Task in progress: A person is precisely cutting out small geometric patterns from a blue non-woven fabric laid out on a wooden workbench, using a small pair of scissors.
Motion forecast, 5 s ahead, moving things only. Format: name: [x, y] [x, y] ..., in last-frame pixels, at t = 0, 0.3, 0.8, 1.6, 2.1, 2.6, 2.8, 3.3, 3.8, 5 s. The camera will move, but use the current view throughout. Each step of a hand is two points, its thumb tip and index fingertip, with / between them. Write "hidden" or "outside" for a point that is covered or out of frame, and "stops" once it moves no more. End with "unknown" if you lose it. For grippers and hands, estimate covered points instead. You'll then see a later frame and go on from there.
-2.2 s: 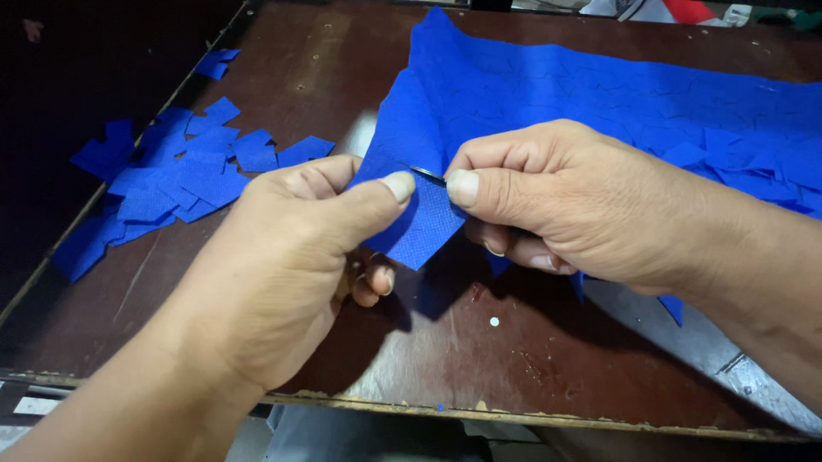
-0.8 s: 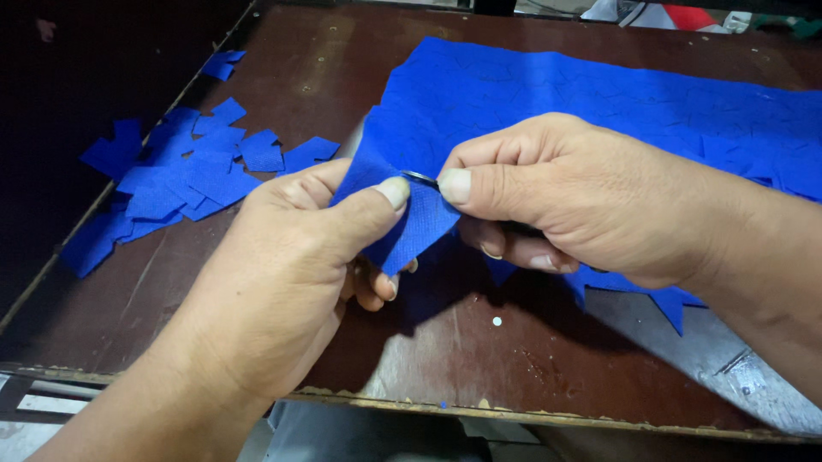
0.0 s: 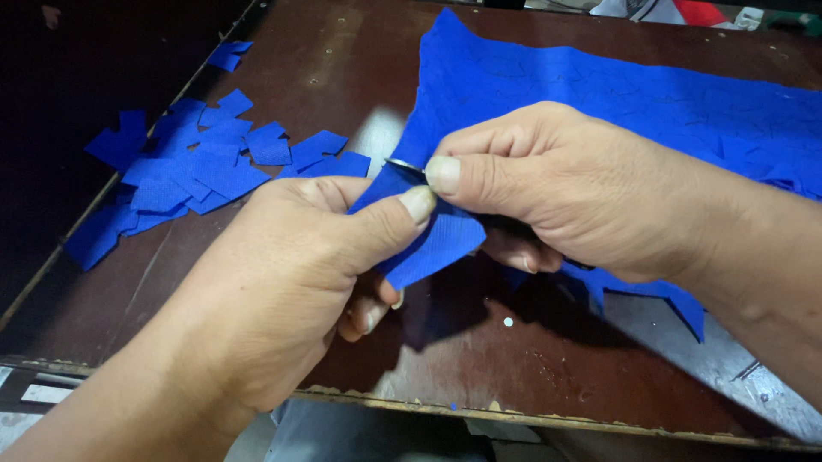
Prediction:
black thread snips: [424, 176] [425, 172] [425, 187] [582, 176] [581, 180] [641, 185] [634, 190] [677, 165] [674, 176] [689, 178]
large blue fabric sheet: [610, 144] [615, 145] [615, 146] [619, 183] [676, 234] stops
small blue fabric piece: [417, 234] [421, 231] [410, 236] [361, 220] [326, 114] [551, 122] [546, 121] [583, 130] [595, 125] [601, 68]
left hand: [435, 190]/[416, 238] [440, 188]/[404, 233] [359, 109]/[382, 231] [365, 187]/[298, 250] [288, 60]/[322, 78] [528, 124]/[524, 103] [516, 117]/[506, 136] [583, 44]/[570, 115] [617, 133]/[579, 139] [617, 73]/[583, 84]
right hand: [422, 173]/[470, 229] [426, 173]/[446, 225] [424, 186]/[473, 243] [549, 115]/[526, 158] [557, 118]/[533, 154] [602, 112]/[596, 115] [581, 142]/[596, 110] [611, 123]/[662, 97] [598, 135]/[646, 125] [658, 114]/[658, 128]

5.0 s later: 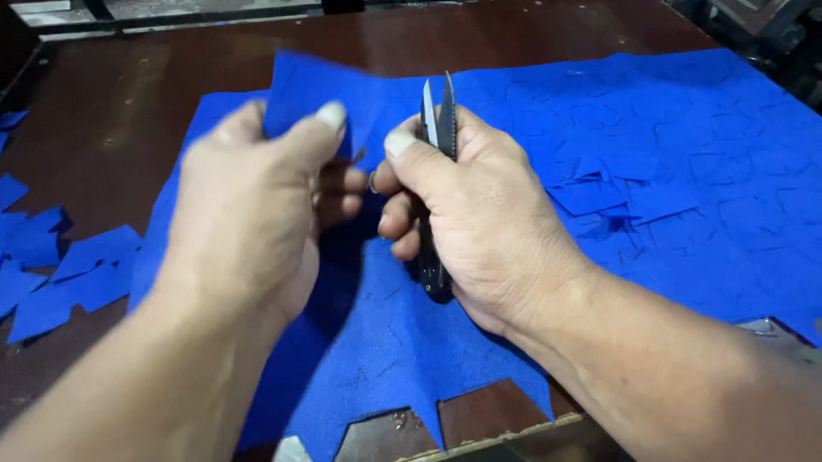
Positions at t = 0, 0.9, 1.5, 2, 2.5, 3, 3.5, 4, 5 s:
black thread snips: [435, 190] [443, 167] [426, 167] [424, 180] [420, 193] [417, 202] [414, 204] [415, 202] [421, 201]
small blue fabric piece: [321, 105] [329, 117] [324, 118] [324, 121] [309, 111] [313, 115] stops
left hand: [341, 105]/[309, 124] [342, 127]/[326, 127] [343, 123]/[300, 128] [343, 125]/[269, 109] [321, 114]/[259, 113] [328, 120]/[259, 119] [331, 123]/[297, 118] [337, 135]/[320, 135] [341, 135]/[309, 138]
right hand: [391, 137]/[394, 151] [469, 82]/[385, 122] [428, 107]/[389, 126] [415, 118]/[384, 132] [398, 124]/[362, 146] [384, 127]/[353, 156] [376, 129]/[356, 169] [377, 133]/[359, 168] [386, 126]/[358, 163]

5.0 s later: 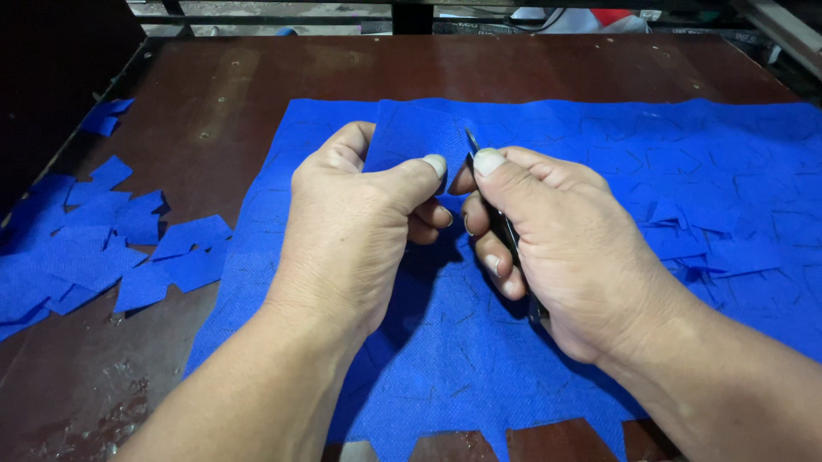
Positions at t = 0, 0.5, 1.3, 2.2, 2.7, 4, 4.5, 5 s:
black thread snips: [505, 228] [502, 230] [503, 229] [529, 175] [524, 218] [529, 210] [523, 219] [506, 232]
small blue fabric piece: [416, 141] [419, 143] [428, 145] [448, 162] [423, 150] [455, 176] [441, 144] [430, 143]
left hand: [440, 159]/[412, 159] [446, 159]/[412, 164] [457, 165]/[427, 155] [450, 201]/[444, 163] [425, 133]/[386, 176] [457, 162]/[412, 191] [438, 143]/[422, 151] [422, 136]/[411, 144]
right hand: [481, 154]/[448, 185] [473, 160]/[471, 202] [477, 159]/[481, 208] [471, 163]/[472, 129] [515, 138]/[464, 161] [540, 106]/[488, 151] [493, 144]/[490, 188] [479, 151]/[470, 234]

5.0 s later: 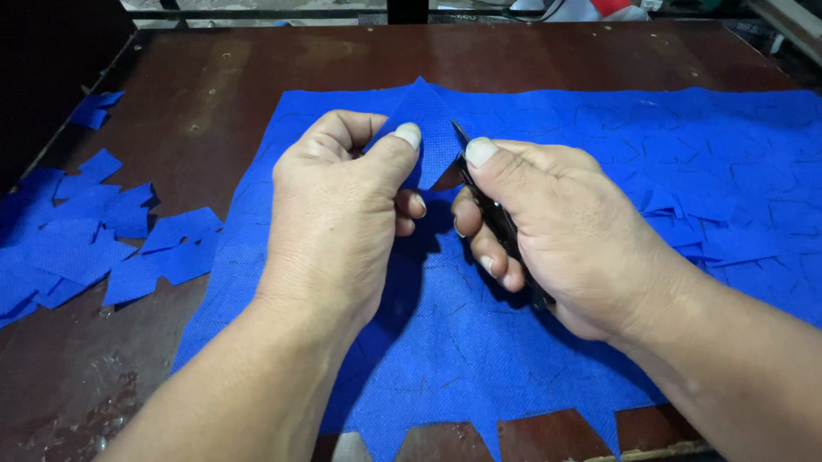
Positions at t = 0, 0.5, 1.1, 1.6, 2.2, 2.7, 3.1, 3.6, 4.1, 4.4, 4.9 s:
black thread snips: [498, 221] [498, 218] [499, 219] [501, 217] [526, 201] [496, 228] [479, 223] [483, 225] [486, 219] stops
small blue fabric piece: [421, 131] [424, 133] [436, 139] [441, 148] [452, 146] [403, 119] [406, 117] [396, 113] [420, 122] [423, 123] [432, 125]
left hand: [413, 123]/[402, 132] [415, 127]/[406, 128] [432, 136]/[425, 142] [438, 138]/[430, 148] [439, 140]/[423, 150] [382, 116]/[374, 131] [385, 115]/[373, 129] [374, 113]/[369, 129] [399, 120]/[390, 130] [407, 121]/[395, 134] [417, 126]/[402, 144]
right hand: [470, 138]/[462, 223] [465, 148]/[446, 193] [469, 146]/[478, 196] [470, 144]/[474, 191] [475, 156]/[495, 149] [465, 146]/[435, 191] [447, 161]/[427, 208] [442, 163]/[430, 210] [445, 160]/[440, 198] [453, 155]/[438, 196] [447, 152]/[442, 193]

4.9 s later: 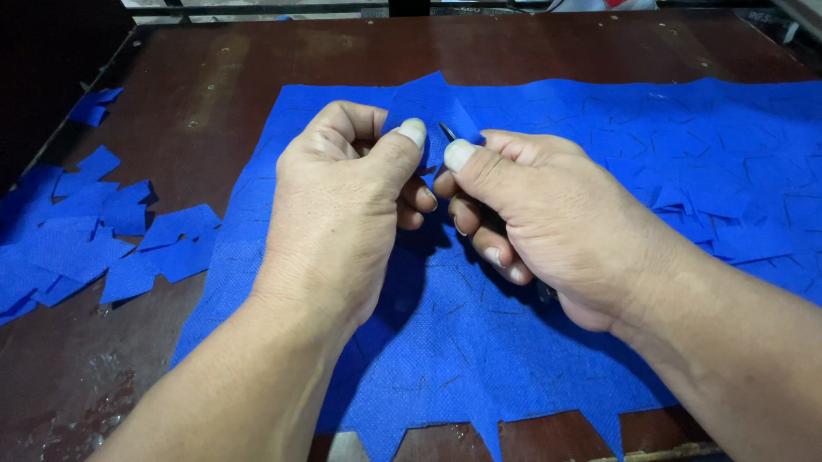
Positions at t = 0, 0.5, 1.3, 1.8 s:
black thread snips: [489, 213] [525, 196] [537, 185] [485, 218]
small blue fabric piece: [432, 118] [462, 107] [457, 152] [413, 134]
left hand: [415, 119]/[400, 138] [430, 150]/[440, 136] [437, 140]/[410, 169] [397, 119]/[397, 122]
right hand: [447, 146]/[442, 188] [458, 162]/[481, 159] [468, 155]/[495, 138] [456, 147]/[433, 187]

